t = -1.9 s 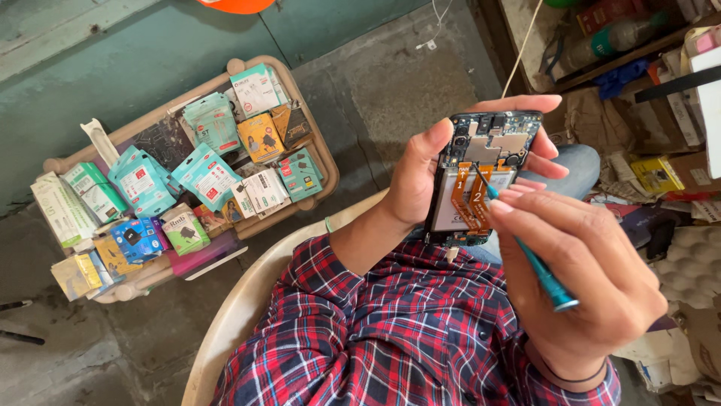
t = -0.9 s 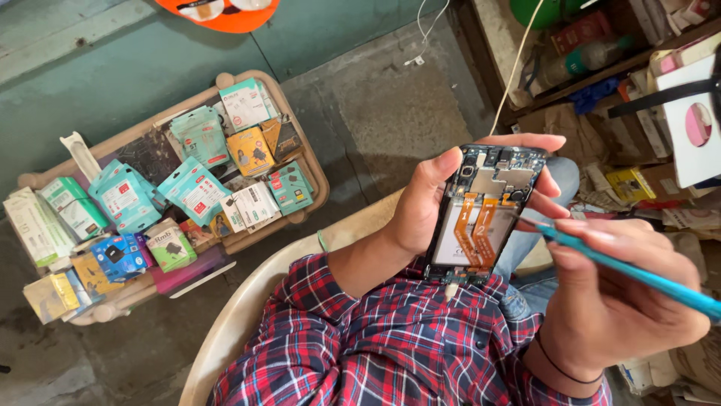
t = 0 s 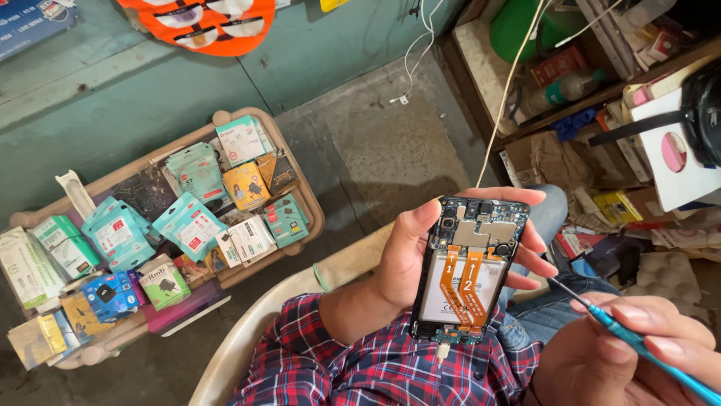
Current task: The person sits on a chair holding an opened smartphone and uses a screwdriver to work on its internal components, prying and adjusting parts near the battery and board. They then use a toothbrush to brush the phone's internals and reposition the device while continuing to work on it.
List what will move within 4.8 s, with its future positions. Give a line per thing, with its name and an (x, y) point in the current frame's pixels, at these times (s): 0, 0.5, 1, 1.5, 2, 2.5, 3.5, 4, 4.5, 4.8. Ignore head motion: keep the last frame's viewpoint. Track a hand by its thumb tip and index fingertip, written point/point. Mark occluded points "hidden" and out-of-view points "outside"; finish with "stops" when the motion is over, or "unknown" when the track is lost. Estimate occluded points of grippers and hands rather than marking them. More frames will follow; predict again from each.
opened smartphone with orange flex cables: (466, 271) (470, 263) (468, 268) (466, 267) (466, 269) (466, 240) (479, 186) (472, 170) (475, 171) (478, 177)
teal precision screwdriver: (642, 344) (594, 338) (589, 346) (584, 345) (585, 342) (665, 399) hidden hidden outside outside
left hand: (428, 197)/(523, 205) (430, 191)/(524, 197) (430, 197)/(522, 202) (427, 197)/(518, 205) (428, 195)/(520, 201) (425, 168)/(511, 168) (437, 124)/(494, 125) (432, 113)/(477, 116) (433, 113)/(483, 116) (436, 119)/(491, 121)
right hand: (619, 327)/(641, 330) (580, 320)/(611, 327) (564, 328)/(599, 332) (557, 326)/(591, 330) (564, 324)/(598, 329) (639, 363)/(636, 330) unknown

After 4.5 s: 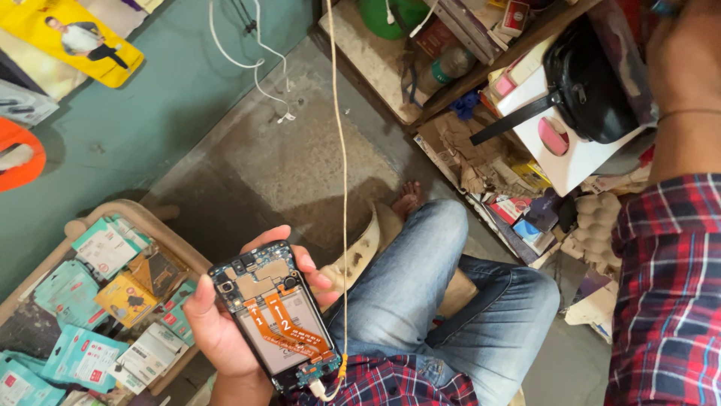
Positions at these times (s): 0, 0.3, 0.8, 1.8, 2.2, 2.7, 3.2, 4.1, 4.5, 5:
opened smartphone with orange flex cables: (277, 316) (276, 331) (275, 373) outside outside outside outside outside stops
teal precision screwdriver: (665, 7) (661, 39) (683, 111) outside outside outside outside outside outside outside
red and white toothbrush: hidden (672, 10) (649, 80) outside outside (364, 386) (354, 350) (316, 391) (338, 363) (318, 390)
left hand: (194, 278)/(284, 228) (194, 292)/(288, 240) (187, 331)/(294, 272) outside/(308, 384) outside/(347, 403) (297, 387)/outside (293, 389)/outside (293, 385)/outside (294, 387)/outside (299, 385)/outside
right hand: (662, 21)/outside (659, 21)/(667, 8) (660, 101)/(627, 106) outside/(405, 374) outside outside outside outside outside outside

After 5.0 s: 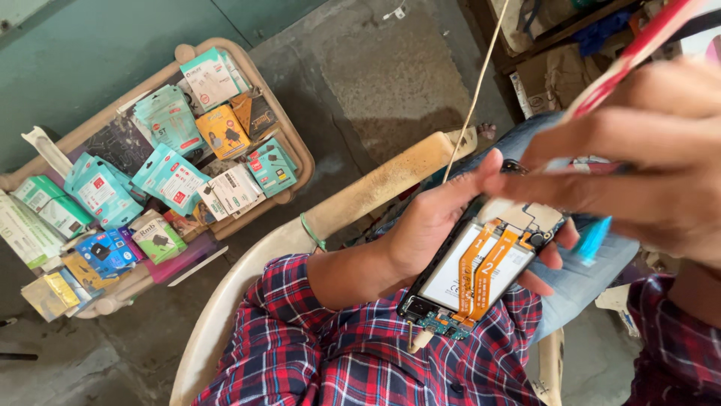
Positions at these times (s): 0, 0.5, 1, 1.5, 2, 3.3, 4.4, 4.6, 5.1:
opened smartphone with orange flex cables: (486, 254) (489, 253) (488, 252) (486, 250) (485, 250) (484, 249) (460, 204) stops
teal precision screwdriver: (596, 232) (620, 217) (637, 206) (637, 198) (627, 204) (628, 197) (523, 355) (595, 342) (506, 326)
red and white toothbrush: (588, 101) (597, 93) (610, 82) (608, 72) (600, 76) (629, 62) (497, 341) (571, 301) (484, 248)
left hand: (485, 159)/(550, 205) (486, 154)/(546, 202) (487, 154)/(554, 208) (485, 149)/(556, 203) (486, 149)/(558, 205) (485, 151)/(557, 206) (420, 114)/(513, 137) (416, 117)/(508, 137) (405, 126)/(501, 121)
right hand: (590, 218)/(504, 186) (601, 214)/(530, 184) (614, 199)/(521, 181) (625, 178)/(516, 170) (606, 186)/(515, 170) (600, 198)/(514, 171) (502, 348)/(485, 330) (556, 316)/(577, 300) (481, 256)/(494, 219)

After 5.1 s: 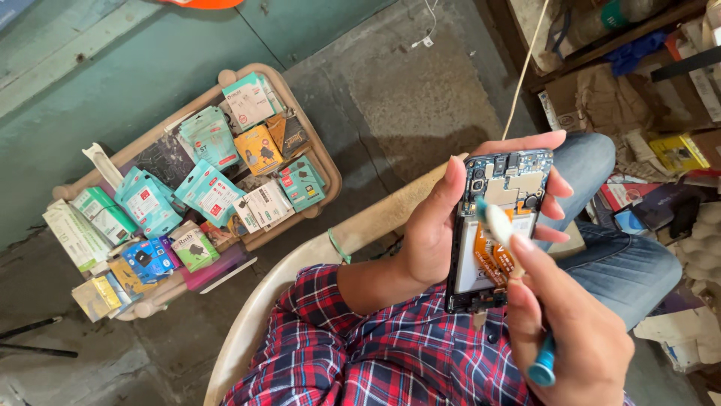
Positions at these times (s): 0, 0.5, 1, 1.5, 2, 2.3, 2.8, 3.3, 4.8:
opened smartphone with orange flex cables: (497, 231) (496, 232) (497, 235) (500, 239) (505, 244) (507, 246) (532, 212) (451, 236) (454, 250)
teal precision screwdriver: (545, 359) (526, 348) (526, 346) (527, 344) (538, 333) (536, 329) (584, 295) (489, 293) (490, 310)
red and white toothbrush: (520, 276) (515, 259) (512, 253) (515, 243) (524, 230) (523, 226) (584, 188) (469, 210) (468, 224)
left hand: (445, 158)/(539, 152) (445, 158)/(539, 151) (446, 153)/(543, 153) (450, 155)/(546, 161) (460, 156)/(551, 167) (465, 157)/(554, 173) (508, 113)/(600, 150) (431, 148)/(502, 176) (448, 159)/(511, 200)
right hand: (517, 284)/(531, 248) (513, 272)/(514, 232) (513, 272)/(514, 228) (517, 273)/(517, 227) (527, 266)/(527, 217) (527, 265)/(528, 212) (578, 248)/(591, 183) (490, 269)/(472, 199) (509, 278)/(481, 213)

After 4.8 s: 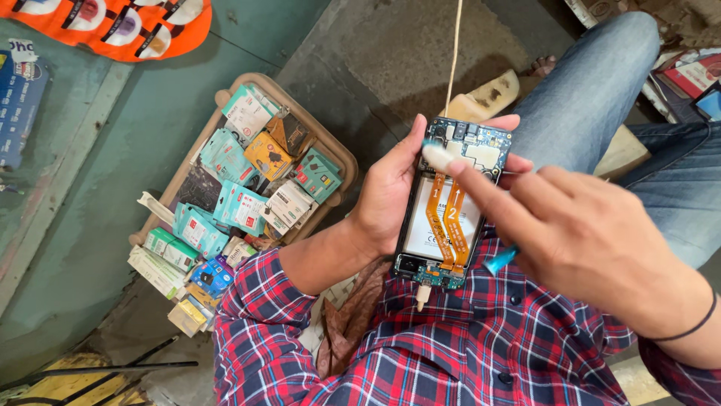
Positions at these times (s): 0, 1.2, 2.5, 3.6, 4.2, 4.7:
opened smartphone with orange flex cables: (451, 204) (455, 208) (458, 207) (462, 217) (465, 225) (467, 225)
teal precision screwdriver: (504, 258) (527, 244) outside (638, 74) (534, 84) (556, 58)
red and white toothbrush: (460, 173) (478, 151) (655, 83) (552, 131) (515, 118) (532, 107)
left hand: (419, 110)/(503, 132) (426, 113)/(511, 141) (428, 113)/(520, 135) (436, 127)/(522, 155) (447, 141)/(521, 147) (454, 135)/(532, 172)
right hand: (524, 218)/(465, 157) (528, 231)/(480, 155) (626, 136)/(626, 95) (597, 117)/(569, 110) (525, 109)/(505, 111) (542, 102)/(513, 108)

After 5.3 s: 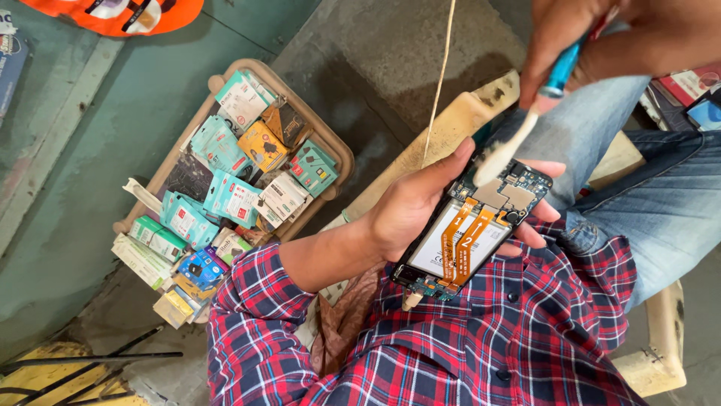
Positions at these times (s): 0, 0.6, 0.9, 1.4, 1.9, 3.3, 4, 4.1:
opened smartphone with orange flex cables: (471, 226) (472, 228) (471, 228) (472, 224) (472, 223) (470, 219) (451, 198) (450, 198)
teal precision screwdriver: (564, 65) (575, 59) (585, 58) (588, 75) (587, 75) (658, 3) (598, 231) (575, 267)
red and white toothbrush: (539, 108) (548, 104) (551, 105) (552, 115) (550, 114) (580, 51) (551, 223) (533, 247)
left hand: (465, 134)/(540, 174) (468, 137)/(543, 179) (467, 135)/(543, 178) (468, 132)/(540, 175) (467, 132)/(542, 172) (466, 129)/(540, 169) (430, 101)/(528, 122) (428, 100)/(525, 121)
right hand: (550, 105)/(521, 110) (564, 99)/(533, 103) (569, 99)/(542, 98) (576, 102)/(552, 98) (570, 101)/(548, 97) (590, 77)/(588, 72) (569, 214)/(545, 214) (536, 253)/(520, 245)

